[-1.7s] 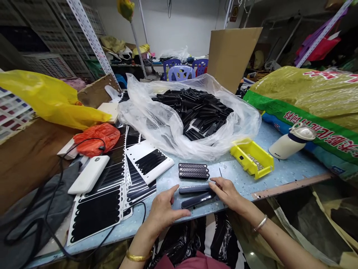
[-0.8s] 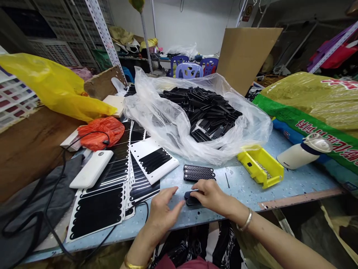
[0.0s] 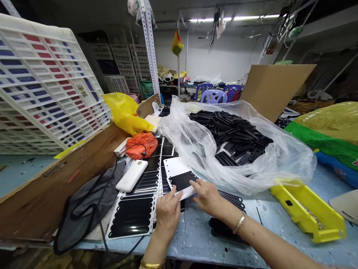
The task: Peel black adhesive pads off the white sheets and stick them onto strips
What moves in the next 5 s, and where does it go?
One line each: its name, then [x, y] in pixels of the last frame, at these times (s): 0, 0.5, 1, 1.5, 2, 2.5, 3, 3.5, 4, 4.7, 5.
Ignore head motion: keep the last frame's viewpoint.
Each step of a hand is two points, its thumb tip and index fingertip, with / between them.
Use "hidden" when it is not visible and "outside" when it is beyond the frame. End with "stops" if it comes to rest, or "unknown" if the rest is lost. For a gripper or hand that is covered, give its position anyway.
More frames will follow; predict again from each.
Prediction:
white backing sheet with black pads: [183, 184] [181, 187] [184, 185] [182, 180] [183, 179] [179, 178] [178, 180] [192, 185] stops
black adhesive pad 1: hidden hidden hidden hidden hidden [187, 183] [222, 176] [228, 209] [234, 204] [238, 199] [234, 199]
left hand: [176, 201]/[183, 193] [171, 189]/[173, 194] [178, 192]/[175, 201] [182, 193]/[179, 201] [183, 195]/[179, 203] [183, 194]/[184, 197] [167, 189]/[164, 186] [214, 196]/[210, 201] [224, 200]/[218, 196] [212, 199]/[210, 196] [214, 201]/[215, 198]
right hand: [198, 195]/[191, 187] [198, 192]/[188, 187] [178, 205]/[180, 203] [181, 202]/[181, 200] [182, 205]/[181, 198] [183, 196]/[183, 199] [235, 181]/[234, 185] [247, 212]/[237, 209] [252, 213]/[248, 204] [254, 211]/[247, 208] [247, 208]/[242, 208]

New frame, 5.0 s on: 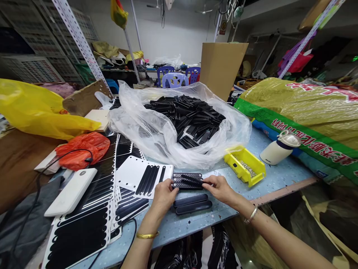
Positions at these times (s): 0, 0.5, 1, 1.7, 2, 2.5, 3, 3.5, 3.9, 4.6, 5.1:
black adhesive pad 1: [194, 180] [188, 182] [185, 185] stops

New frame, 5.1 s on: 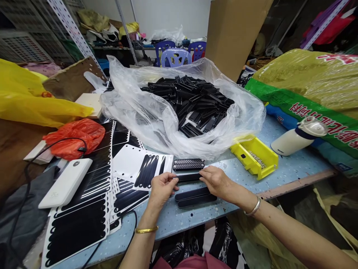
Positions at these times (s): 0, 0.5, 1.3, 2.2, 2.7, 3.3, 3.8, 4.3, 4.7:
black perforated strip 1: [188, 178] [188, 177] [188, 176] [188, 178] [188, 178] [194, 176] stops
left hand: [180, 178]/[178, 177] [180, 178]/[178, 174] [180, 176]/[180, 176] [181, 175]/[180, 175] [182, 181]/[179, 172] [189, 178]/[195, 175] [192, 177]/[195, 176] stops
right hand: [201, 177]/[199, 179] [201, 176]/[200, 178] [200, 176]/[200, 178] [200, 179]/[199, 178] [201, 178]/[199, 179] [201, 179]/[199, 178] [201, 179]/[198, 177] [200, 179]/[198, 176] [201, 180]/[199, 171]

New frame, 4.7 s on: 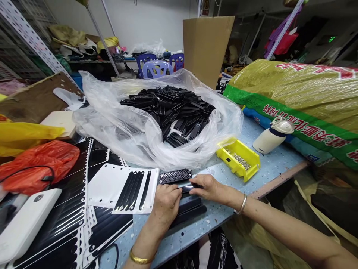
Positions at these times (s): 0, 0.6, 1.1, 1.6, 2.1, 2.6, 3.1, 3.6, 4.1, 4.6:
black strip 1: [189, 206] [189, 206] [189, 206] [189, 206] [189, 206] [177, 217] [178, 214] stops
black strip 2: [190, 214] [190, 214] [190, 214] [190, 214] [190, 214] [190, 214] [190, 214] [190, 214] [185, 213] [184, 210]
black perforated strip 1: [185, 190] [187, 189] [188, 188] [187, 189] [179, 192] [180, 195] [171, 199] [179, 196] stops
left hand: [180, 191]/[183, 191] [180, 191]/[184, 191] [183, 191]/[182, 192] [184, 187]/[177, 187] [157, 188]/[158, 196] [158, 217]/[162, 213] [163, 195]/[167, 199] [161, 200]/[166, 209] [172, 230]/[160, 199] [166, 219]/[158, 196]
right hand: [190, 193]/[188, 183] [196, 183]/[196, 186] [194, 184]/[195, 193] [194, 185]/[195, 194] [193, 185]/[198, 195] [194, 187]/[199, 198] [170, 194]/[170, 196] [200, 196]/[199, 186] [194, 212]/[196, 181] [198, 202]/[198, 179]

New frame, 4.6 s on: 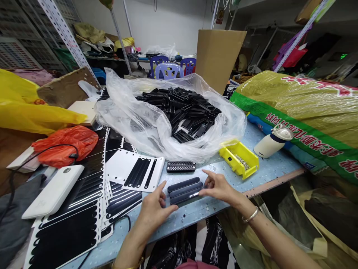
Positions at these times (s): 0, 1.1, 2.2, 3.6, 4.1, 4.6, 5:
white backing sheet with black pads: [143, 173] [135, 197] [140, 192] [140, 196] [137, 184] [142, 183] [136, 180]
black adhesive pad 2: hidden hidden [139, 189] [143, 180] [189, 171] [188, 176] [177, 189]
left hand: [171, 200]/[165, 181] [137, 223]/[149, 215] [109, 208]/[117, 207] [109, 200]/[111, 212] [120, 193]/[121, 193] [159, 199]/[159, 205] [159, 188]/[164, 203]
right hand: [200, 189]/[201, 171] [149, 176]/[152, 171] [147, 171]/[147, 171] [155, 171]/[159, 175] [202, 170]/[200, 168] [206, 178]/[202, 175] [202, 190]/[194, 189]

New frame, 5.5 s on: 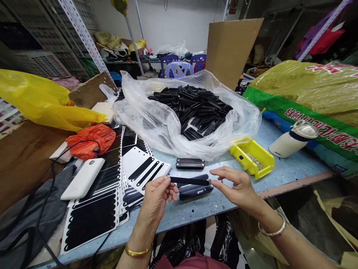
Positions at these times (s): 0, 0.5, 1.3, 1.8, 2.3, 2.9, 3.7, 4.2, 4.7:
black adhesive pad 2: [190, 181] [187, 173] [205, 160] [201, 174] [197, 163] [191, 173] stops
left hand: [174, 177]/[174, 185] [176, 169]/[177, 176] [179, 171]/[178, 173] [184, 184]/[186, 182] [177, 171]/[178, 168] [180, 176]/[180, 172] [180, 177]/[180, 172] [178, 173]/[179, 172] [180, 170]/[180, 174]
right hand: [212, 182]/[208, 174] [199, 177]/[198, 176] [210, 168]/[210, 167] [208, 181]/[207, 179] [205, 170]/[203, 168] [204, 175]/[201, 174] [202, 175]/[200, 176] [202, 174]/[200, 176] [203, 174]/[203, 177]

